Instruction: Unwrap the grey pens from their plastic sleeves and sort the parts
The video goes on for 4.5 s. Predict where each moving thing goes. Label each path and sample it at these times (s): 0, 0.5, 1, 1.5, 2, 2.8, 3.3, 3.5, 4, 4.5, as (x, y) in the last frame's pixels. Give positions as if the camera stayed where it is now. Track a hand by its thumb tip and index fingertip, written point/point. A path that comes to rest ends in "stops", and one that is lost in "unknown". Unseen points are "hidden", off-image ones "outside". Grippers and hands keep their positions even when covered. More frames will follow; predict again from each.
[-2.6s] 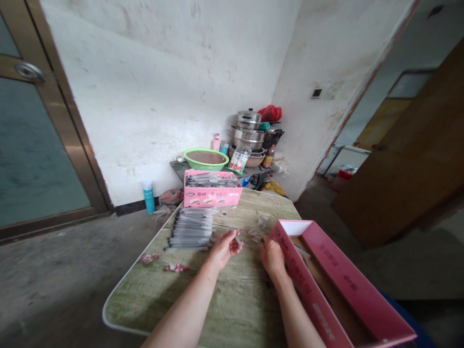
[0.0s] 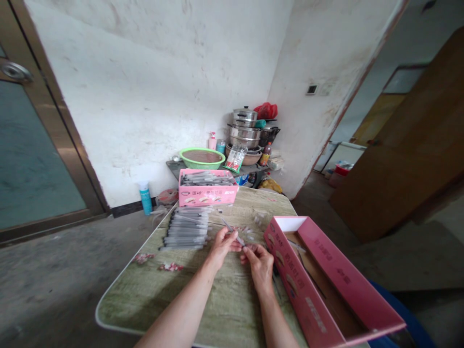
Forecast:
grey translucent pen: (239, 239) (239, 239) (240, 239) (240, 239) (240, 239) (240, 239) (259, 230) (260, 230) (249, 233) (234, 237)
left hand: (238, 231)/(237, 232) (238, 232)/(237, 232) (239, 233)/(237, 232) (239, 232)/(237, 232) (239, 233)/(238, 233) (239, 233)/(239, 232) (245, 240)/(247, 237) (255, 243)/(260, 241) (234, 224)/(233, 221) (223, 219)/(224, 216)
right hand: (247, 247)/(246, 251) (247, 246)/(246, 251) (249, 246)/(246, 254) (248, 247)/(247, 251) (251, 246)/(247, 256) (250, 247)/(247, 260) (262, 245)/(258, 254) (264, 245)/(259, 252) (256, 249)/(252, 255) (245, 253)/(242, 260)

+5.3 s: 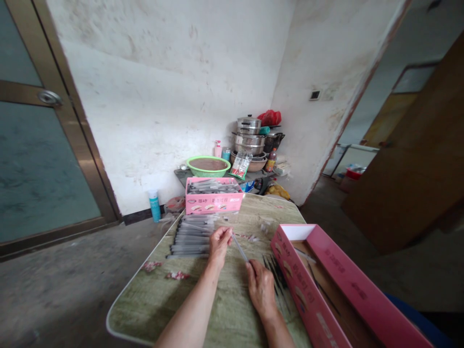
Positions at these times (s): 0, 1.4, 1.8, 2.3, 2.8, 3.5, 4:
grey translucent pen: (240, 248) (199, 230) hidden hidden hidden hidden hidden
grey translucent pen: hidden hidden hidden hidden hidden (268, 248) (276, 261)
left hand: (232, 229)/(234, 231) (208, 233)/(216, 230) (252, 249)/(259, 246) (248, 255)/(254, 255) (248, 255)/(255, 255) (251, 258)/(256, 259) (266, 278)/(269, 284)
right hand: (249, 265)/(245, 269) (248, 265)/(246, 277) (261, 268)/(255, 275) (324, 269)/(323, 271) unknown

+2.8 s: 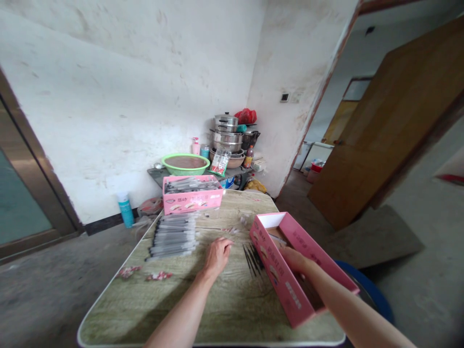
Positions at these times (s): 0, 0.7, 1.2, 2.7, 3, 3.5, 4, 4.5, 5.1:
grey translucent pen: hidden (247, 236) (254, 246) (247, 248) (235, 239) (234, 242) (263, 220) (247, 224) (234, 239)
thin black pen refill: hidden hidden hidden (226, 234) (222, 235) (217, 226) (236, 243) (239, 242) hidden
left hand: (229, 246)/(235, 245) (232, 248)/(237, 248) (245, 263)/(248, 267) (229, 235)/(228, 235) (224, 231)/(223, 231) (218, 228)/(218, 227) (236, 246)/(237, 248) (238, 248)/(237, 247) (234, 241)/(236, 246)

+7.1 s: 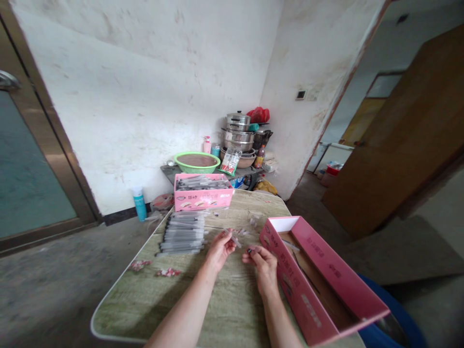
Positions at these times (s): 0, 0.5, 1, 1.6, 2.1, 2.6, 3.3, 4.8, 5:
right hand: (252, 250)/(249, 249) (250, 253)/(248, 250) (248, 253)/(250, 249) (247, 254)/(249, 247) (247, 253)/(248, 245) (248, 253)/(247, 247) (246, 254)/(245, 258) (249, 253)/(247, 265) (249, 253)/(246, 266)

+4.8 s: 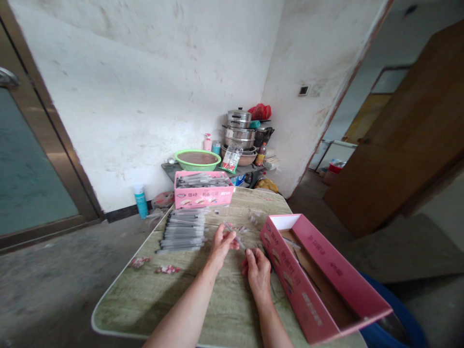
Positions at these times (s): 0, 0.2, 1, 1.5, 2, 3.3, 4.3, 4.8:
grey translucent pen: (238, 240) (238, 240) (239, 241) (257, 233) (254, 233) (233, 238) stops
left hand: (236, 232)/(232, 227) (236, 232)/(232, 227) (238, 234)/(237, 229) (244, 236)/(250, 228) unknown
right hand: (249, 250)/(247, 263) (249, 251)/(246, 263) (247, 250)/(245, 264) (261, 250)/(255, 259) (259, 249)/(254, 258) (244, 254)/(244, 268) stops

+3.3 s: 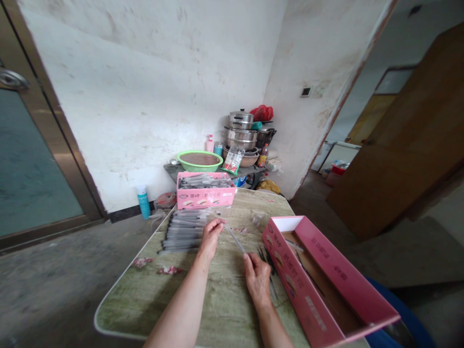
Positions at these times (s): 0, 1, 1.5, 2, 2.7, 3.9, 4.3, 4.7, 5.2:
grey translucent pen: (236, 240) (236, 242) (238, 241) (209, 209) (198, 217) hidden hidden hidden hidden
grey translucent pen: hidden hidden hidden hidden hidden hidden hidden (308, 262) (255, 256)
left hand: (224, 225)/(224, 223) (229, 225)/(229, 222) (230, 224)/(231, 222) (214, 211)/(213, 203) (205, 221)/(211, 214) (231, 240)/(237, 237) stops
right hand: (247, 256)/(247, 270) (247, 256)/(244, 269) (248, 256)/(246, 271) (245, 257)/(245, 272) (244, 257)/(244, 273) (302, 289)/(303, 285) unknown

